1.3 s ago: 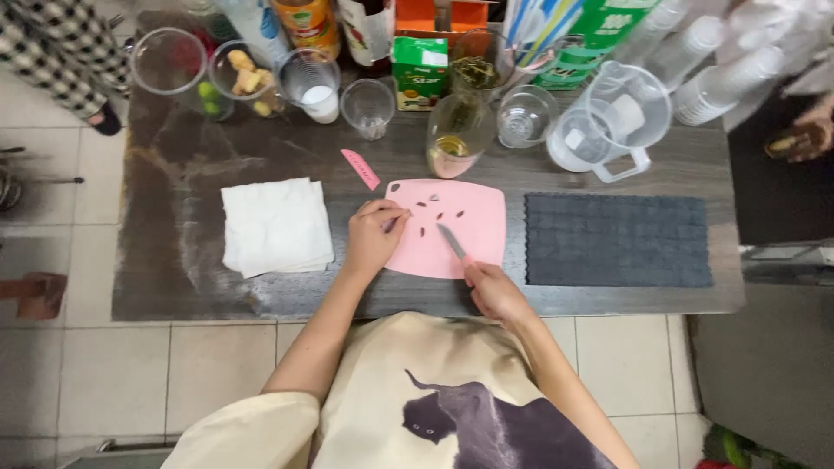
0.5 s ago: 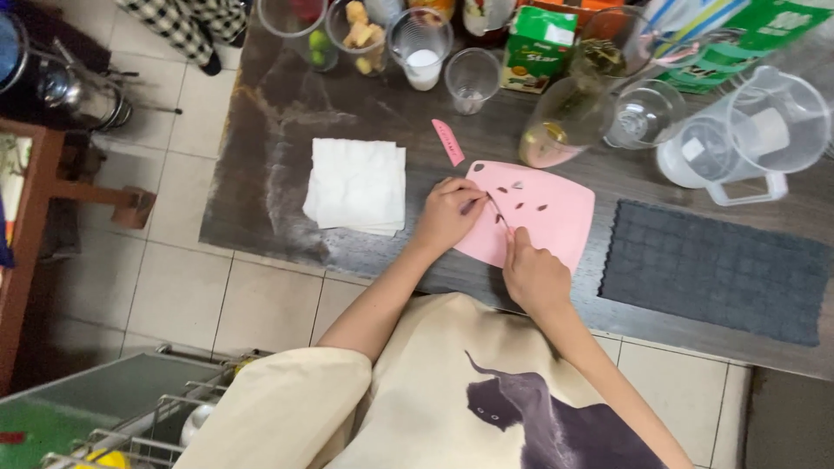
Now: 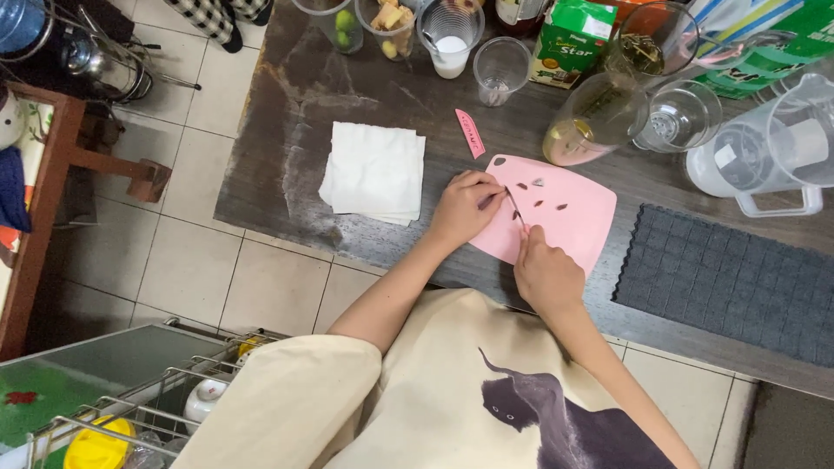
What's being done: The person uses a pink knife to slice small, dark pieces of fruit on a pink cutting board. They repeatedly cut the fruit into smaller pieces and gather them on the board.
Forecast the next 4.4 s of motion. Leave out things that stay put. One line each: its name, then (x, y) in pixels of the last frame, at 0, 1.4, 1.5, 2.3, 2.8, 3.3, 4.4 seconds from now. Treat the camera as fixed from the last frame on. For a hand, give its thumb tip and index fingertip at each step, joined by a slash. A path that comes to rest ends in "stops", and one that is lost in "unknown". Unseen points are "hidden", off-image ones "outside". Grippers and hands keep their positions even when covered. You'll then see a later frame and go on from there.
pink knife: (520, 218) (521, 228) (521, 229) (530, 238) (537, 245) (535, 249) (519, 230)
right hand: (523, 238)/(531, 252) (524, 253)/(533, 265) (525, 253)/(534, 266) (530, 254)/(536, 273) (541, 259)/(534, 277) (539, 262)/(534, 293) (521, 251)/(532, 259)

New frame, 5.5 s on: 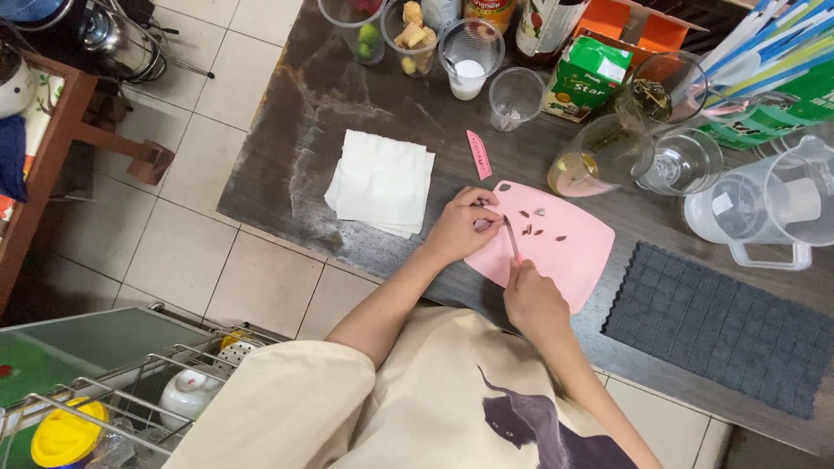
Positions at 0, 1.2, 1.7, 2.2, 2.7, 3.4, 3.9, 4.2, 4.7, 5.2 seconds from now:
pink knife: (515, 250) (528, 269) (517, 251) (518, 250) (519, 250) (514, 257) (526, 272) (523, 280) (530, 270) (528, 267)
small dark fruit piece: (503, 219) (503, 221) (503, 218) (503, 217) (504, 216) (505, 221) (500, 227) (504, 233) stops
left hand: (499, 224)/(502, 218) (499, 225)/(499, 221) (498, 222)/(499, 218) (498, 222)/(500, 217) (499, 222)/(502, 218) (500, 223)/(501, 218) (496, 227)/(501, 221) (498, 232)/(502, 223) (495, 230)/(507, 221) (496, 246)/(494, 238)
right hand: (516, 262)/(517, 282) (533, 278)/(526, 299) (515, 267)/(522, 277) (515, 265)/(523, 276) (519, 266)/(526, 277) (513, 274)/(520, 289) (525, 283)/(525, 298) (526, 299)/(517, 313) (531, 285)/(527, 301) (529, 286)/(532, 294)

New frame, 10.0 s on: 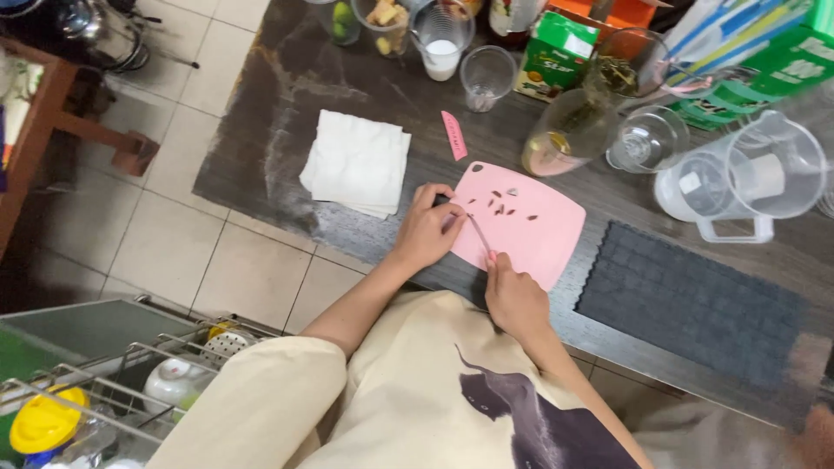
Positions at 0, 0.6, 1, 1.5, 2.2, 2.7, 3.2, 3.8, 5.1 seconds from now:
left hand: (461, 220)/(459, 218) (462, 221)/(459, 219) (459, 215)/(459, 215) (453, 205)/(465, 198) (462, 215)/(466, 204) (460, 212)/(461, 209) stops

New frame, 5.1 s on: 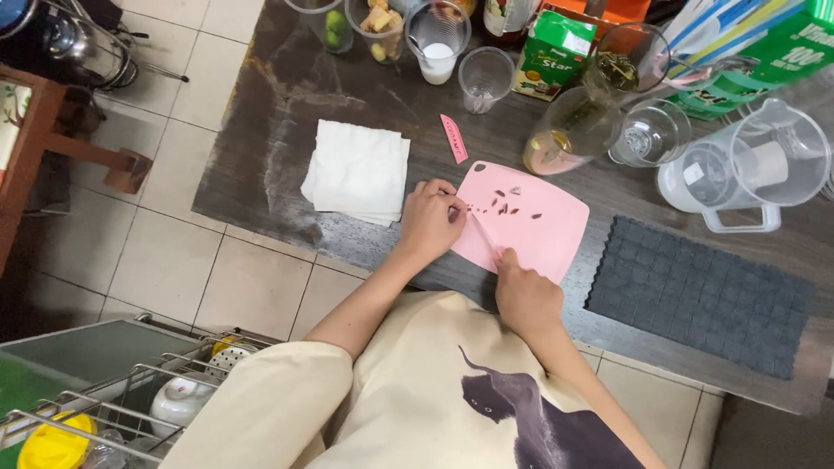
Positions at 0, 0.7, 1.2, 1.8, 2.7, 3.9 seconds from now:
left hand: (462, 215)/(462, 212) (462, 216)/(461, 215) (463, 216)/(460, 216) (461, 215)/(460, 214) (458, 214)/(458, 214) (492, 196)/(497, 191)

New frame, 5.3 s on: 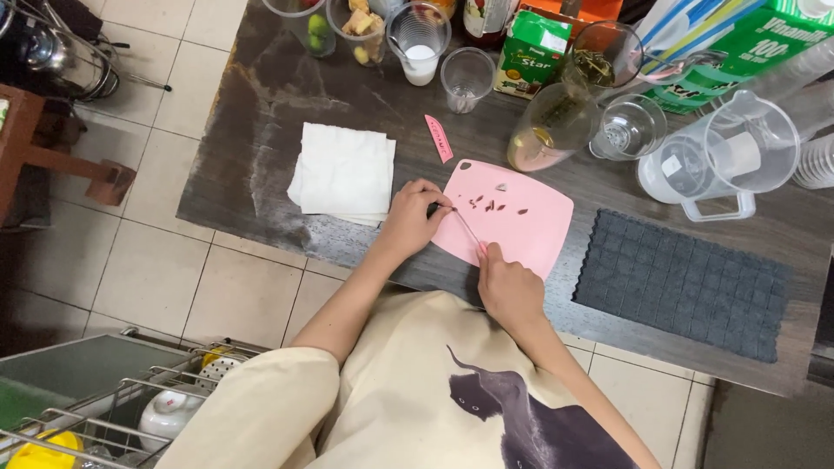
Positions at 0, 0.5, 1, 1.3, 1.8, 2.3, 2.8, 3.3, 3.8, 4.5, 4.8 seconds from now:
pink knife: (477, 242) (477, 240) (482, 238) (478, 241) (474, 240) (479, 242) (490, 235) stops
left hand: (447, 208)/(450, 206) (447, 209)/(450, 207) (447, 210)/(449, 208) (447, 209)/(449, 207) (448, 210)/(448, 206) (445, 208)/(445, 207) (451, 226)/(447, 214) (454, 221)/(451, 221) stops
right hand: (480, 256)/(492, 264) (483, 259)/(493, 262) (486, 256)/(497, 264) (481, 257)/(492, 264) (481, 259)/(493, 261) (484, 256)/(501, 270) (497, 252)/(511, 258) (503, 250)/(514, 254) (499, 248)/(512, 253) (504, 252)/(516, 258) (502, 254)/(515, 260)

